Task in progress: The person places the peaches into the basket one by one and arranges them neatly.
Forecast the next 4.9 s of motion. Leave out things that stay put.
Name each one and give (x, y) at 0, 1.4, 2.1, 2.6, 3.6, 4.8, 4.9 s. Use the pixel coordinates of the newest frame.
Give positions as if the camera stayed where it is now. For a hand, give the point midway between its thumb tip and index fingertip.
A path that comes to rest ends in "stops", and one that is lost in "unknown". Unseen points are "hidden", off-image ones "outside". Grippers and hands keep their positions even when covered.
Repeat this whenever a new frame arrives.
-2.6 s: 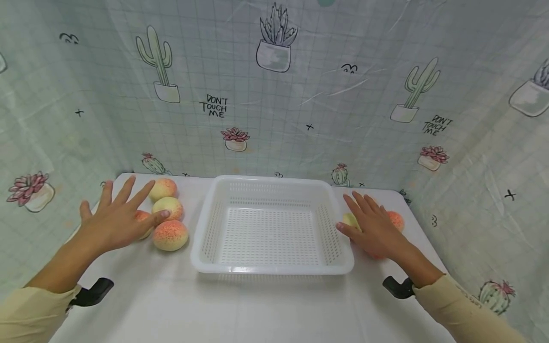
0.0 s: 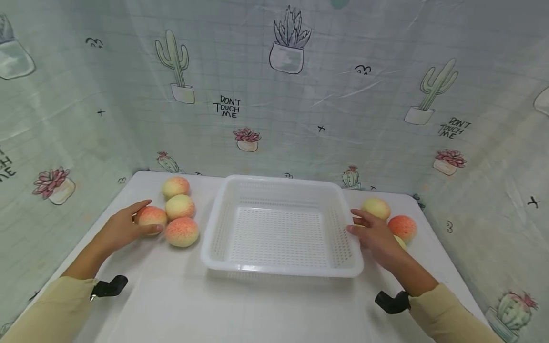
red and yellow peach: (152, 220) (145, 216) (148, 208) (154, 203) (173, 193) (196, 193) (199, 193)
left hand: (152, 214) (144, 212) (148, 204) (153, 200) (173, 191) (197, 190) (199, 191)

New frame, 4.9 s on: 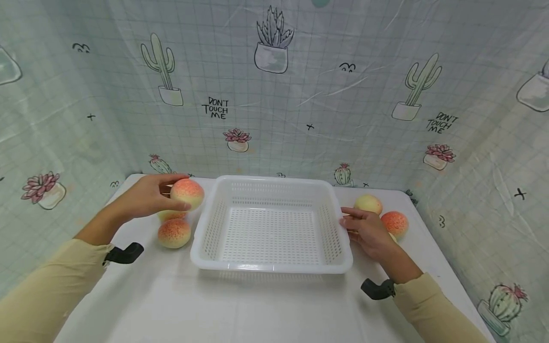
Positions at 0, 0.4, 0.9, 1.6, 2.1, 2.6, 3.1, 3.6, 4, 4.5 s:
red and yellow peach: (187, 194) (194, 193) (203, 192) (220, 191) (227, 192) (231, 193) (235, 194) (238, 195) (239, 197) (241, 199)
left hand: (188, 192) (195, 191) (204, 190) (220, 189) (228, 190) (233, 191) (236, 193) (239, 194) (242, 195) (243, 198)

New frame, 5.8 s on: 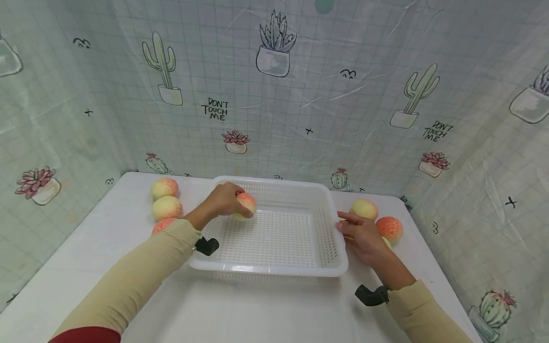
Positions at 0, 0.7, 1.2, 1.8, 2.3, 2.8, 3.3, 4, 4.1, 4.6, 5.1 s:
left hand: (246, 205) (247, 207) (247, 207) (249, 209) (250, 209) (251, 209) (250, 208) (247, 208) (247, 207) (236, 194) (203, 189)

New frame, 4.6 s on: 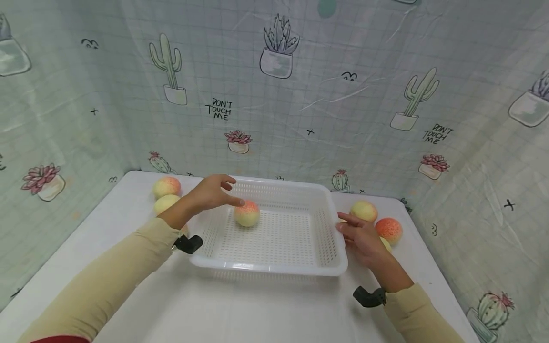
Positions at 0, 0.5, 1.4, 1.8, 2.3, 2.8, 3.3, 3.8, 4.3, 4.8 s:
left hand: (237, 192) (205, 187) (157, 212) (158, 226) (165, 228) (167, 230) (167, 230) (166, 227) (165, 223) (163, 220)

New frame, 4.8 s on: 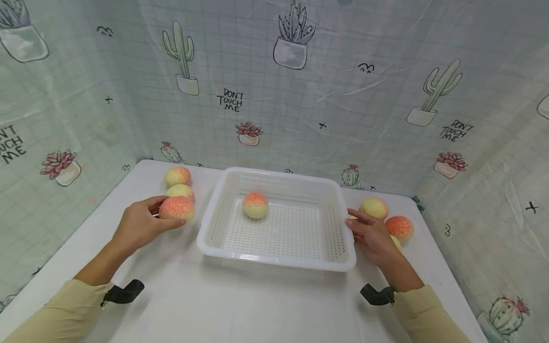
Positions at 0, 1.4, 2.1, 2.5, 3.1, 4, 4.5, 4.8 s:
red and yellow peach: (177, 211) (181, 202) (192, 197) (201, 195) (216, 193) (233, 191) (237, 190) (241, 188)
left hand: (174, 209) (179, 200) (191, 193) (199, 192) (216, 192) (232, 191) (236, 190) (240, 187)

